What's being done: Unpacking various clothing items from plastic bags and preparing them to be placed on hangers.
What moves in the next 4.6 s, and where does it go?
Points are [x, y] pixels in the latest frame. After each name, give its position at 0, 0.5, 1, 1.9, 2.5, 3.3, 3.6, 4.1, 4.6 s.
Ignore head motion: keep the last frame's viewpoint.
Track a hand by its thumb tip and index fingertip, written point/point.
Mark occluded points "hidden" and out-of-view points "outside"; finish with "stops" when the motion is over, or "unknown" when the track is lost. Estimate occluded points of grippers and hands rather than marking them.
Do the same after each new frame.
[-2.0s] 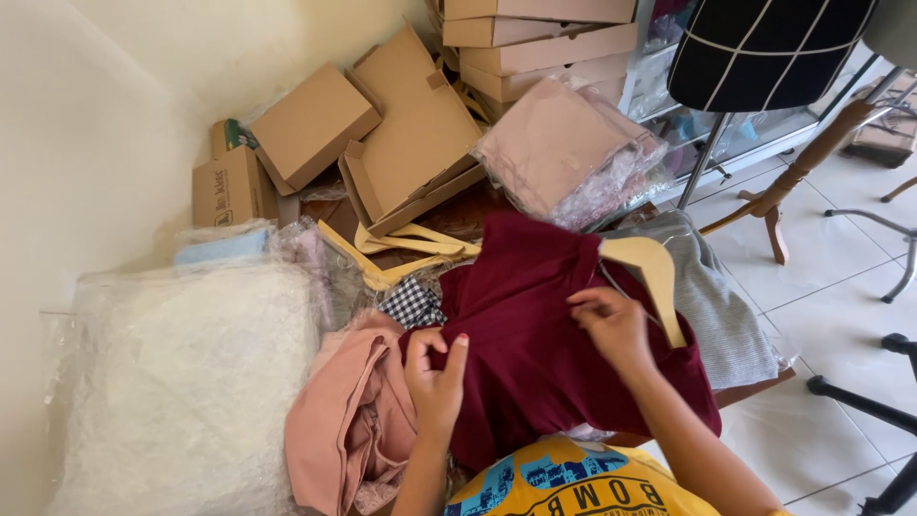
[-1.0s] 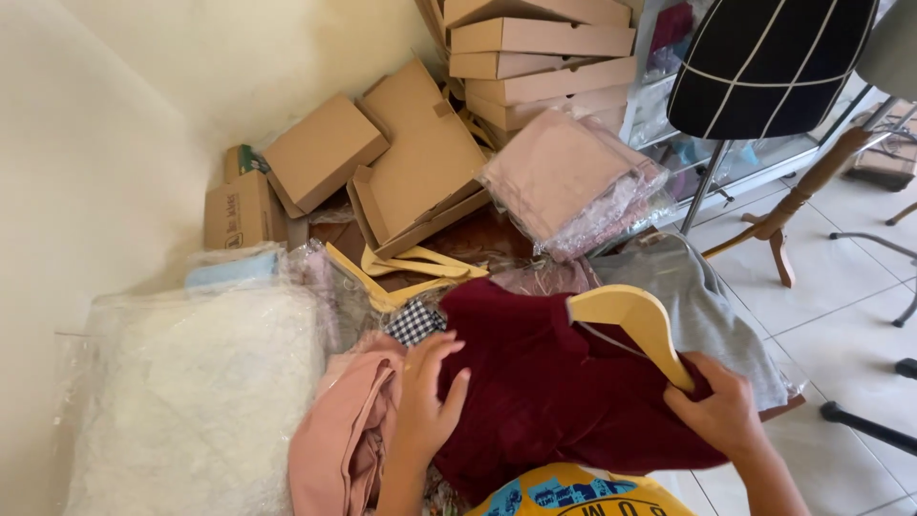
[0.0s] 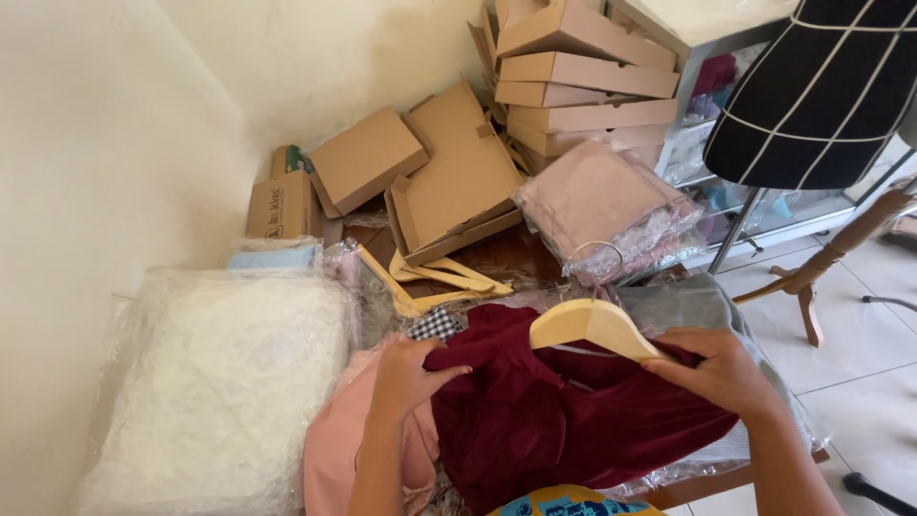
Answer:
maroon top: [559, 409] [557, 401] [568, 398] [584, 420] [580, 418] [497, 376] stops
wooden hanger: [587, 318] [548, 292] [554, 310] [630, 329] [615, 333] stops
wooden hanger: [408, 268] [408, 268] [408, 268] [408, 268] [408, 268] [408, 268] [403, 268] [396, 265] [391, 258]
left hand: [466, 370]/[444, 351] [445, 378]/[431, 359] [437, 381]/[427, 367] [452, 381]/[456, 373] [471, 427]/[468, 411] [477, 430]/[471, 430] [478, 428]/[474, 427] [479, 425]/[476, 424] [479, 424]/[481, 422]
right hand: [655, 363]/[659, 337] [682, 332]/[666, 308] [730, 295]/[729, 291] [699, 416]/[705, 403] [630, 358]/[615, 339] [475, 295]/[475, 281] [485, 300]/[485, 282] [473, 299]/[461, 275] [443, 295]/[434, 271]

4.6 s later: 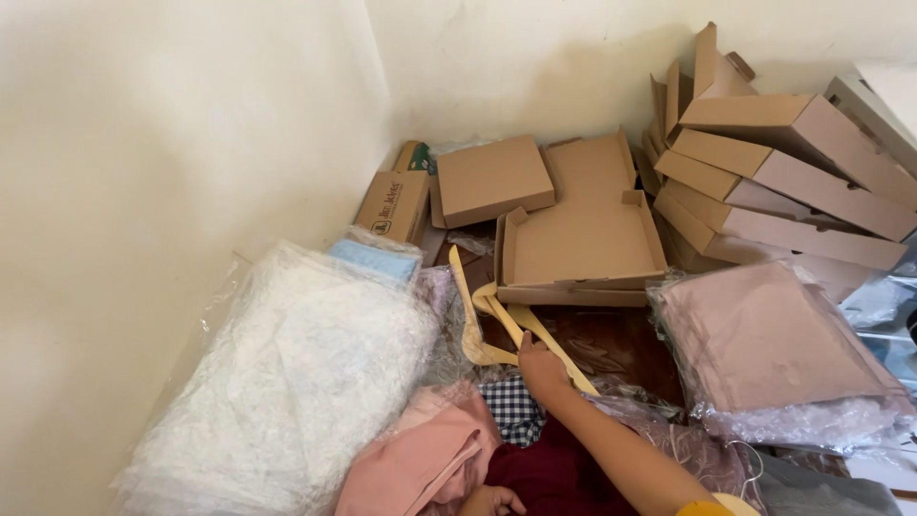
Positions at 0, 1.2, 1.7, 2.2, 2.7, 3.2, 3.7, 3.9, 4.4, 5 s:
wooden hanger: [490, 300] [580, 270] [561, 341] [662, 318] [663, 330] [772, 344] [747, 289] [780, 247] [756, 245] [651, 266]
pink lace dress: [420, 456] [420, 456] [451, 449] [598, 421] [553, 438] [568, 453] [583, 480] [587, 480] [566, 477] [551, 486]
clear plastic bag: hidden hidden hidden [465, 336] [537, 324] stops
left hand: [520, 513]/[522, 511] outside/[488, 497] [413, 490]/[394, 465] [596, 510]/[582, 430] [525, 513]/[514, 461] outside/[522, 508] [632, 515]/[677, 487] [636, 509]/[650, 506] [594, 470]/[613, 446] [636, 472]/[606, 454]
right hand: [530, 358]/[528, 329] [634, 439]/[619, 420] [620, 502]/[614, 499] [687, 515]/outside [675, 515]/outside outside outside/[741, 486] outside/[757, 457] [745, 502]/[725, 456] outside/[633, 496]

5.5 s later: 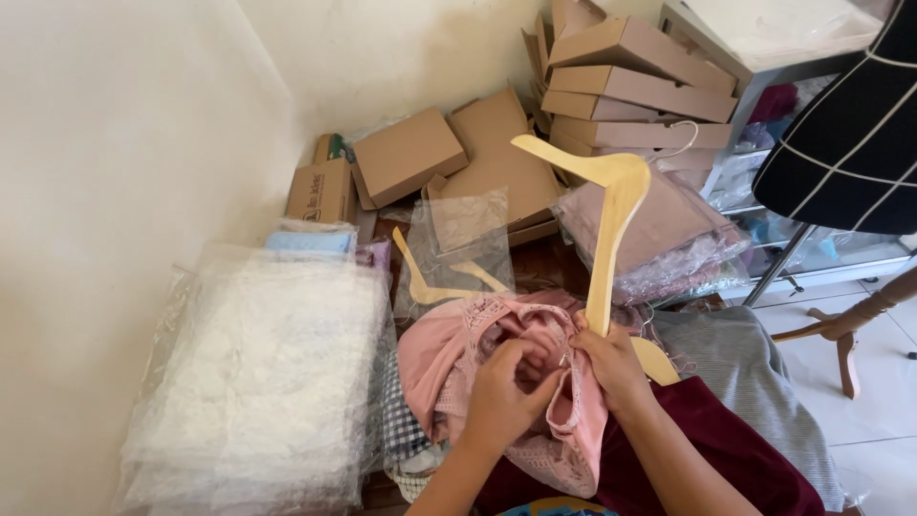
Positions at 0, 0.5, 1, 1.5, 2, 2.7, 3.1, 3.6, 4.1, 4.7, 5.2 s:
wooden hanger: [625, 175] [649, 179] [653, 140] [588, 161] [594, 172] [717, 105] [568, 158] [659, 291] [618, 316] [597, 306] [527, 324]
pink lace dress: [502, 380] [503, 379] [509, 382] [516, 377] [516, 377] [523, 374] [513, 367] [484, 371] [481, 383] [465, 365] [481, 378]
left hand: [560, 368]/[544, 352] [565, 366]/[557, 356] [540, 358]/[520, 344] [551, 362]/[533, 345] [560, 368]/[536, 352] [539, 376]/[525, 362] [505, 309]/[464, 273] [432, 275]/[438, 278] [423, 268]/[435, 271] [388, 264]/[396, 258] [441, 268]/[446, 256]
right hand: [574, 338]/[577, 333] [575, 348]/[574, 346] [596, 363]/[610, 354] [570, 370]/[571, 339] [567, 359]/[582, 352] [600, 335]/[629, 325] [584, 390]/[604, 362] [693, 392]/[690, 388] [689, 422]/[697, 425] [668, 415]/[677, 424] [625, 428]/[635, 436]

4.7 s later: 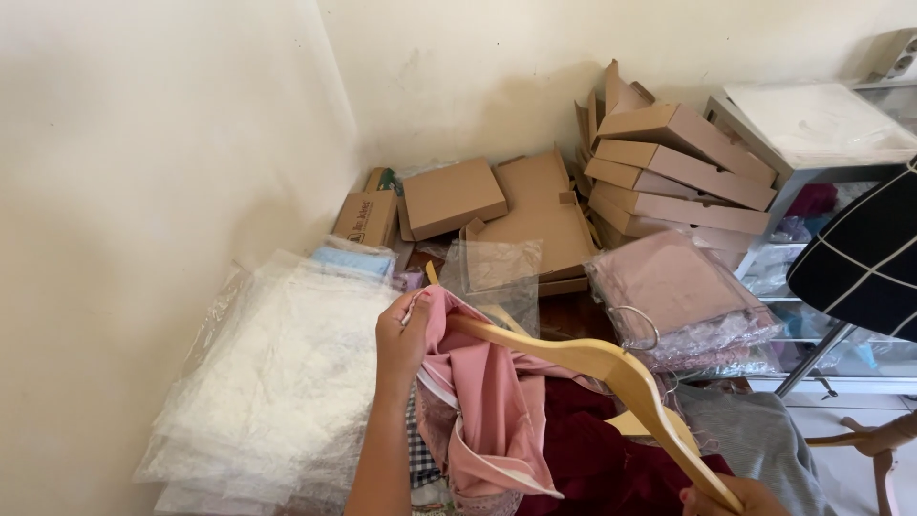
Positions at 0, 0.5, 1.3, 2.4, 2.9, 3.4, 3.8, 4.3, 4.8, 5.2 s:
wooden hanger: [616, 365] [546, 374] [625, 321] [546, 301] [526, 281] [545, 265] [588, 249] [605, 333] [593, 366] [593, 366]
pink lace dress: [484, 401] [500, 415] [507, 394] [513, 387] [529, 381] [522, 376] [517, 354] [548, 426] stops
left hand: [425, 295]/[432, 291] [475, 304]/[479, 294] [502, 322]/[523, 303] [447, 329]/[460, 291] [438, 328]/[446, 286] [491, 339]/[452, 296] [529, 367]/[516, 355] [513, 446]/[508, 460] [540, 474]/[538, 468] [543, 473]/[532, 445]
right hand: [684, 489]/[693, 501] [638, 496]/[647, 507] [650, 408]/[663, 403] [708, 362]/[690, 363] [670, 408]/[671, 387] [642, 372]/[658, 340] [673, 388]/[690, 356] [662, 428]/[672, 415] [554, 473]/[551, 457] [554, 468]/[553, 458]

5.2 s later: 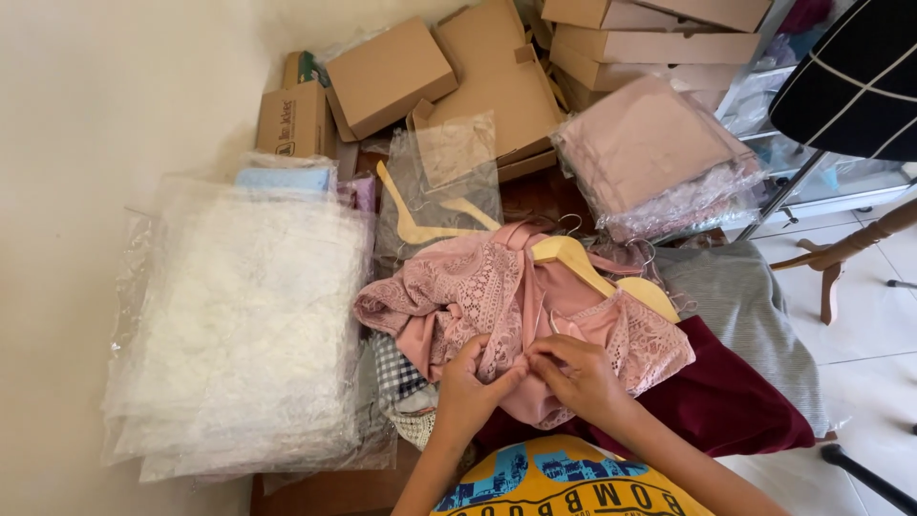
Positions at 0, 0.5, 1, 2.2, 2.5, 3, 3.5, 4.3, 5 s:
wooden hanger: [563, 251] [563, 251] [564, 253] [573, 216] [604, 160] [738, 106] [533, 282] [670, 270] [655, 264]
pink lace dress: [516, 322] [520, 328] [519, 334] [541, 343] [552, 313] [593, 271] [490, 368] [564, 365] [416, 267]
left hand: [522, 369]/[508, 342] [523, 385]/[513, 352] [481, 417]/[472, 384] [336, 274]/[359, 277] [413, 310]/[401, 265] [485, 312]/[484, 289] [414, 349]/[415, 330] [485, 341]/[446, 288] [464, 355]/[460, 329]
right hand: [533, 361]/[531, 352] [557, 298]/[553, 294] [612, 307]/[632, 293] [650, 300]/[650, 250] [661, 266]/[665, 234] [708, 249]/[718, 227] [584, 355]/[588, 337] [692, 340]/[705, 319] [435, 322]/[423, 298]

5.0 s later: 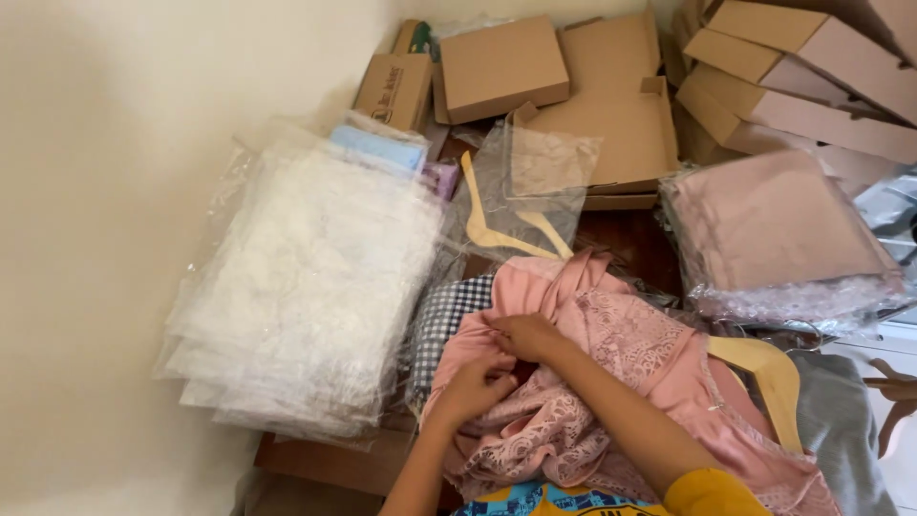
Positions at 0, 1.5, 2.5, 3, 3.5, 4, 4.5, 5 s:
navy and white gingham garment: [444, 322] [482, 297] [497, 320] [508, 314] [518, 308] [502, 295] [514, 265] [622, 403]
clear plastic bag: hidden [314, 462] [299, 341] [310, 277] stops
left hand: [515, 388]/[516, 359] [483, 339]/[457, 311] [251, 291]/[254, 285] [401, 281]/[350, 249] [398, 286]/[357, 255] [524, 338]/[481, 290] [452, 291]/[439, 270] [529, 401]/[501, 352]
right hand: [491, 344]/[484, 314] [471, 315]/[464, 286] [494, 334]/[503, 330] unknown

